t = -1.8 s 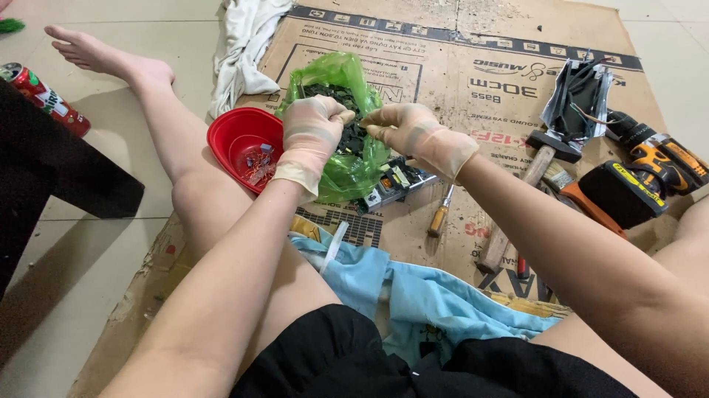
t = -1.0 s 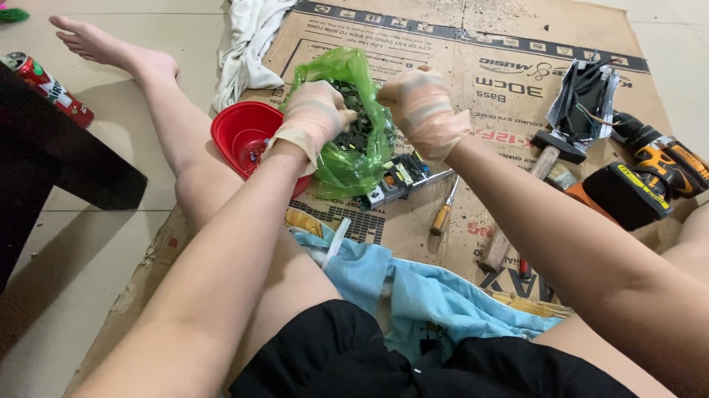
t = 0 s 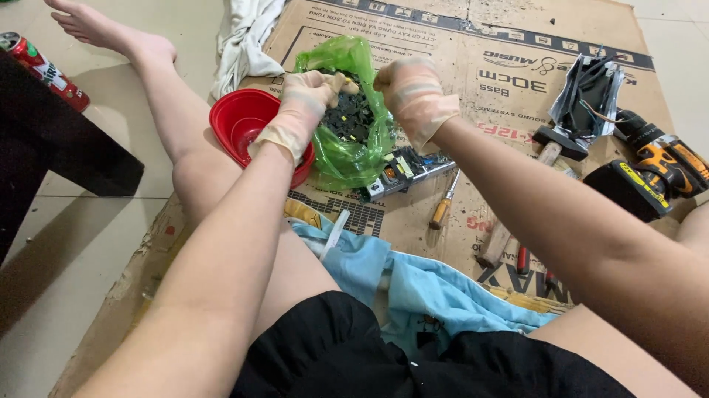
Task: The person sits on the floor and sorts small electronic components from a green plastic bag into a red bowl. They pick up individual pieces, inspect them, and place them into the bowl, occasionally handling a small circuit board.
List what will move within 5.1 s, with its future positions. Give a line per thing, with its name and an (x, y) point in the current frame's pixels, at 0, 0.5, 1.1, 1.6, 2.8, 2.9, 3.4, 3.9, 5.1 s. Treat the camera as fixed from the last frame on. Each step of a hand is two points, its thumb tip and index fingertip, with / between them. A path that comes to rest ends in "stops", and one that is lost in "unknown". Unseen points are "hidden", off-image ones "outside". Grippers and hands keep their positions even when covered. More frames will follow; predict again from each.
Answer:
small wire-wound coil component: (348, 84) (345, 96) (343, 107) hidden (317, 89) (315, 87) (330, 94) (346, 102) (444, 117)
thin copper wire: (374, 85) (368, 93) (359, 104) hidden hidden hidden hidden (388, 98) (479, 89)
left hand: (346, 79)/(348, 87) (334, 116)/(325, 110) (339, 107)/(331, 105) (332, 101)/(329, 105) (311, 87)/(312, 94) (308, 82)/(306, 91) (316, 87)/(309, 98) (349, 100)/(346, 101) (423, 139)/(445, 116)
right hand: (385, 88)/(373, 88) (390, 103)/(375, 95) (357, 109)/(362, 118) (351, 104)/(351, 108) (354, 92)/(358, 100) (357, 88)/(359, 102) (351, 104)/(362, 106) (392, 103)/(387, 102) (508, 67)/(492, 73)

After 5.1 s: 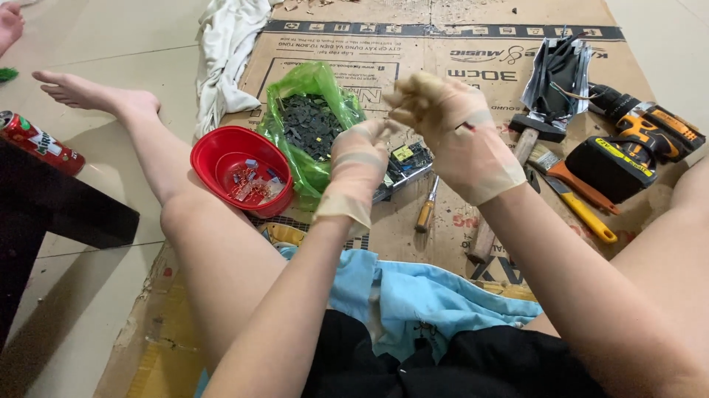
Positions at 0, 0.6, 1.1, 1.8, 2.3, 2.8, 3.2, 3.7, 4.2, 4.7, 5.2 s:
small wire-wound coil component: (390, 127) (410, 103) (378, 120) (440, 187) (432, 175) (379, 163) (398, 166) (385, 172) (382, 166) (382, 178) (363, 181)
thin copper wire: (397, 102) (445, 81) (435, 131) (423, 138) (416, 142) (410, 153) (417, 156) hidden hidden hidden hidden
left hand: (373, 152)/(392, 125) (396, 112)/(407, 103) (360, 132)/(369, 112) (444, 171)/(427, 185) (424, 173)/(416, 180) (369, 157)/(365, 148) (390, 157)/(393, 154) (389, 178)/(390, 180) (396, 172)/(401, 166) (383, 172)/(397, 190) (352, 173)/(369, 180)
right hand: (417, 76)/(406, 84) (495, 50)/(486, 63) (435, 129)/(442, 121) (426, 131)/(398, 141) (422, 126)/(411, 135) (439, 131)/(426, 138) (445, 132)/(436, 140) (392, 176)/(389, 177) (395, 163)/(387, 144) (409, 169)/(422, 124) (426, 172)/(410, 140)

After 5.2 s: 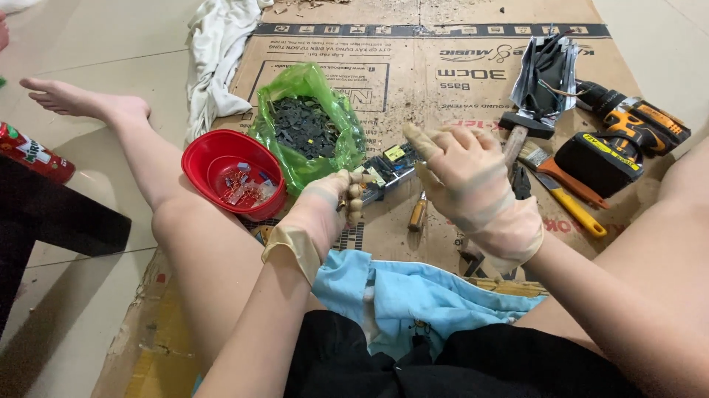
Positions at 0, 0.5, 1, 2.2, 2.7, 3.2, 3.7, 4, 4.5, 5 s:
small wire-wound coil component: (358, 178) (409, 224) (423, 230) (402, 236) (395, 231) (421, 222) (421, 237) (416, 237) (413, 232) (410, 221)
thin copper wire: hidden hidden hidden (416, 251) (421, 228) (428, 203) (433, 239) (435, 226) (437, 200) hidden
left hand: (346, 170)/(364, 178) (407, 217)/(392, 236) (406, 224)/(403, 225) (390, 226)/(394, 227) (397, 223)/(396, 227) (423, 219)/(423, 230) (421, 237)/(420, 236) (401, 230)/(401, 234) (409, 239)/(414, 232) (410, 233)/(419, 226)
right hand: (419, 168)/(403, 136) (404, 206)/(403, 203) (424, 253)/(450, 262) (419, 268)/(428, 259) (420, 208)/(423, 186) (415, 208)/(427, 202) (426, 245)/(445, 255) (419, 246)/(438, 252) (437, 217)/(434, 207) (409, 232)/(405, 229)

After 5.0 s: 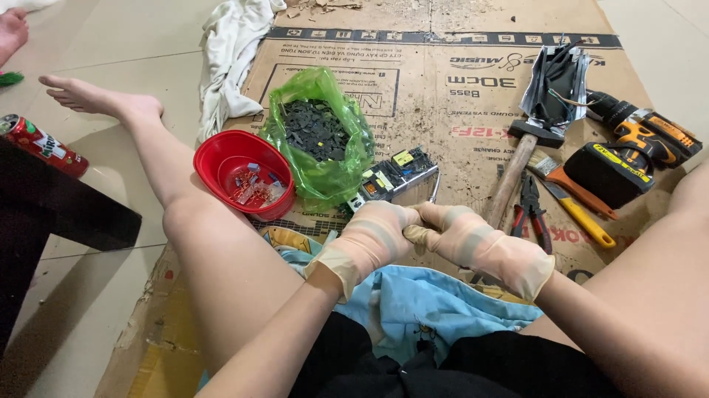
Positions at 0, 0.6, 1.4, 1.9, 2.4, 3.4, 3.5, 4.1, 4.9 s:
small wire-wound coil component: (412, 223) (418, 228) (399, 198) (306, 152) (299, 150) (314, 138) (315, 141) (291, 149) (271, 147)
thin copper wire: hidden hidden (411, 194) (322, 147) (311, 146) (335, 119) (341, 120) (350, 125) hidden
left hand: (412, 235)/(421, 228) (414, 237)/(420, 234) (396, 194)/(393, 195) (304, 165)/(301, 149) (290, 152)/(291, 147) (317, 143)/(317, 138) (316, 147)/(319, 145) (285, 154)/(288, 151) (274, 148)/(275, 144)
right hand: (411, 234)/(407, 230) (421, 238)/(412, 245) (409, 195)/(411, 198) (328, 148)/(327, 152) (317, 143)/(315, 147) (337, 119)/(337, 122) (341, 119)/(346, 124) (347, 129)/(356, 131) (352, 120)/(354, 118)

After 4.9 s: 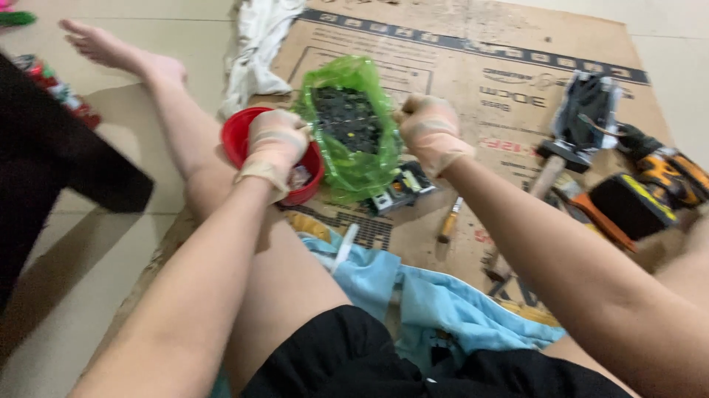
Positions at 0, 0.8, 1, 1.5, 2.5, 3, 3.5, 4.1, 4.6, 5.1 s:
small wire-wound coil component: (309, 129) (371, 125) (374, 117) (376, 121) (381, 127) (379, 122) (396, 101) (460, 174) (448, 187) (444, 181)
thin copper wire: hidden (390, 120) (390, 119) (396, 132) (401, 127) (396, 127) (433, 115) (477, 154) (503, 163) (465, 159)
left hand: (312, 131)/(313, 126) (365, 127)/(366, 123) (371, 116)/(367, 114) (363, 137)/(361, 140) (375, 127)/(371, 130) (372, 148)/(370, 131) (387, 115)/(392, 97) (450, 179)/(456, 173) (458, 177)/(454, 196) (444, 185)/(446, 193)
right hand: (400, 115)/(400, 113) (392, 117)/(397, 122) (390, 117)/(393, 122) (399, 129)/(402, 133) (401, 127)/(406, 131) (394, 125)/(401, 131) (440, 98)/(434, 104) (503, 120)/(491, 132) (560, 119)/(544, 121) (461, 163)/(457, 168)

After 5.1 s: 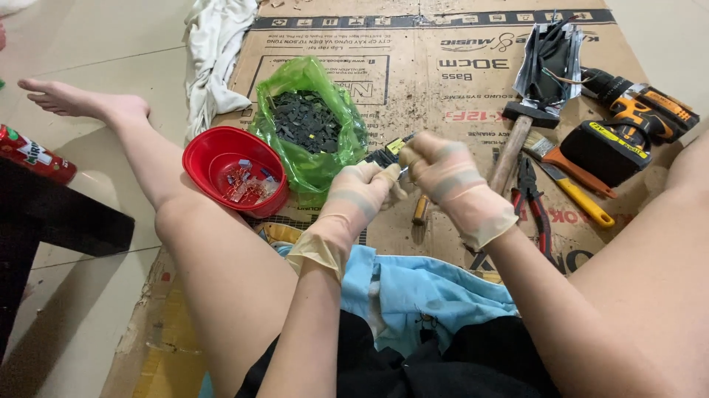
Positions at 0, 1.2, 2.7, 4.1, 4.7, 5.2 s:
small wire-wound coil component: (393, 170) (380, 174) (369, 168) (383, 163) (375, 159) (377, 154)
thin copper wire: (408, 144) (389, 167) (387, 157) (419, 132) (410, 133) (413, 130)
left hand: (394, 174)/(399, 181) (374, 163)/(377, 163) (369, 175)/(367, 169) (375, 153)/(376, 160) (359, 149)/(368, 163) (378, 158)/(368, 153)
right hand: (405, 149)/(403, 154) (401, 166)/(382, 161) (375, 172)/(381, 176) (398, 146)/(413, 160) (389, 146)/(400, 157) (394, 147)/(412, 162)

